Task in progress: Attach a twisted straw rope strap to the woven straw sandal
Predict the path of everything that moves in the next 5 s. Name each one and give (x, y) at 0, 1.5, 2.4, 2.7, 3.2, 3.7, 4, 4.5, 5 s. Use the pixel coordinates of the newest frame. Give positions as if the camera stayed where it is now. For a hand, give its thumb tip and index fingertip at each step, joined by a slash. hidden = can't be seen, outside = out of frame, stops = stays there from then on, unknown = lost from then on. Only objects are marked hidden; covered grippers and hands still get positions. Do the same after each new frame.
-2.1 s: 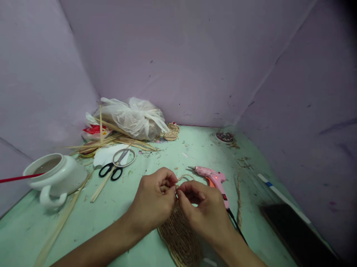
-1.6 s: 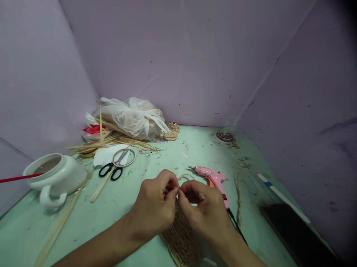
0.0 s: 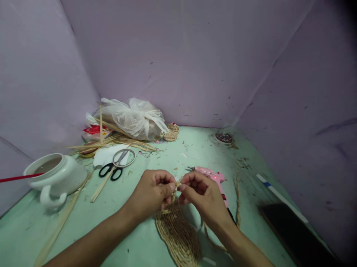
left hand: (178, 186)/(176, 190) (174, 186)/(177, 192) (174, 195)/(176, 197) (173, 193)/(175, 196) (174, 194)/(177, 199) (171, 196)/(175, 204) (174, 196)/(176, 198) (174, 190)/(174, 190) (179, 185)/(176, 187)
right hand: (180, 186)/(182, 188) (177, 188)/(175, 192) (179, 194)/(175, 199) (179, 194)/(175, 199) (178, 195)/(175, 202) (179, 197)/(176, 206) (180, 194)/(177, 203) (184, 190)/(181, 195) (184, 189)/(179, 194)

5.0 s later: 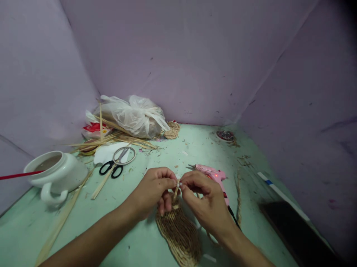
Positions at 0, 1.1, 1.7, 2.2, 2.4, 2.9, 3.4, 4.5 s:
twisted straw rope: (178, 185) (183, 186) (183, 186) (182, 184) (182, 182) (183, 180) (199, 199) (180, 188)
left hand: (179, 183)/(176, 184) (184, 193)/(179, 194) (183, 211)/(181, 213) (177, 186)/(174, 188) (176, 182)/(174, 186) (180, 188)/(177, 191) (180, 186)/(178, 191) (182, 173)/(176, 183)
right hand: (184, 187)/(180, 192) (187, 189)/(186, 193) (189, 194)/(182, 197) (187, 198)/(179, 200) (190, 187)/(185, 189) (187, 186)/(183, 188) (188, 176)/(185, 176) (181, 180)/(177, 178)

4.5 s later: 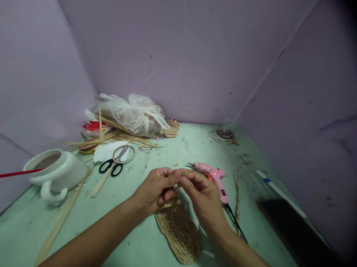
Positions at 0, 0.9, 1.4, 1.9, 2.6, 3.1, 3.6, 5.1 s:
twisted straw rope: (178, 185) (178, 176) (180, 178) (181, 181) (178, 184) (181, 192) (182, 188) (175, 188)
left hand: (181, 171)/(175, 180) (178, 178)/(174, 183) (178, 181)/(177, 186) (176, 180)/(170, 185) (171, 179)/(174, 185) (171, 195)/(179, 191) (170, 166)/(164, 182) (176, 175)/(163, 189)
right hand: (180, 178)/(176, 176) (179, 180)/(178, 183) (183, 178)/(182, 187) (184, 180)/(190, 195) (184, 183)/(178, 183) (179, 186)/(186, 196) (181, 176)/(185, 187) (174, 184)/(175, 191)

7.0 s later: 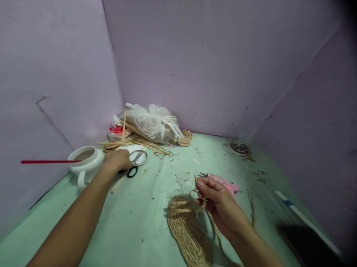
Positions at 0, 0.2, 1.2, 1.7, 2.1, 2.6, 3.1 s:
twisted straw rope: (204, 208) (202, 206) (202, 209) (200, 209) (204, 201) (205, 196) (202, 196)
black-handled scissors: (132, 166) (132, 166) (134, 167) (123, 185) (193, 189) (196, 191) (180, 180)
thin tape ring: (138, 157) (138, 157) (142, 159) (148, 166) stops
right hand: (196, 182)/(196, 184) (194, 182)/(196, 185) (193, 183)/(195, 186) (192, 185)/(190, 184) (200, 181)/(197, 178) (202, 180)/(197, 178) (203, 178)/(202, 178)

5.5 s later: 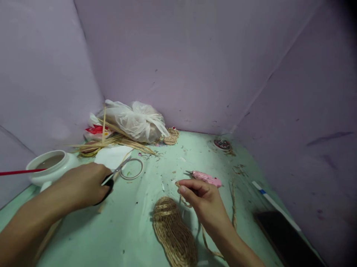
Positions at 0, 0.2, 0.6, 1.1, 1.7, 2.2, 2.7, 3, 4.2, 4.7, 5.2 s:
twisted straw rope: (186, 203) (185, 207) (186, 210) (187, 202) (187, 205) (189, 202) (187, 203) (192, 203) (169, 195) (154, 198) (185, 185)
black-handled scissors: (112, 176) (98, 184) (137, 191) (153, 200) (155, 206) (145, 198) (95, 183) (97, 181) (89, 189) stops
left hand: (107, 183)/(108, 187) (89, 192)/(89, 197) (136, 208)/(143, 185) (133, 217)/(160, 191) (132, 218)/(160, 205) (126, 204)/(144, 202) (88, 193)/(96, 189) (95, 184)/(95, 192) (151, 177)/(146, 192) (106, 151)/(103, 170) unknown
right hand: (179, 187)/(176, 185) (176, 191)/(174, 187) (174, 193)/(173, 197) (173, 200)/(170, 206) (170, 204)/(164, 208) (171, 201)/(168, 204) (170, 197)/(168, 199) (172, 196)/(167, 198) (174, 192)/(170, 186) (174, 198)/(168, 200) (209, 198)/(214, 204)

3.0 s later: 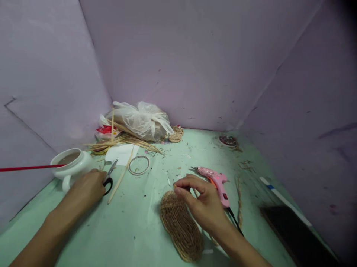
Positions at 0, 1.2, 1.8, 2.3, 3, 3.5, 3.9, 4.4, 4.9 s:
twisted straw rope: (195, 194) (173, 187) (159, 189) (188, 177) (209, 219) (177, 196) (174, 194) (168, 195) (180, 192)
black-handled scissors: (108, 176) (102, 183) stops
left hand: (106, 178)/(107, 186) (156, 171)/(152, 184) (116, 146)/(114, 162) unknown
right hand: (177, 188)/(172, 190) (178, 184)/(174, 180) (178, 190)/(173, 192) (211, 189)/(216, 195) (179, 194)/(167, 235) (177, 200)/(180, 208) (172, 191)/(175, 206) (171, 193)/(168, 200) (188, 193)/(187, 198)

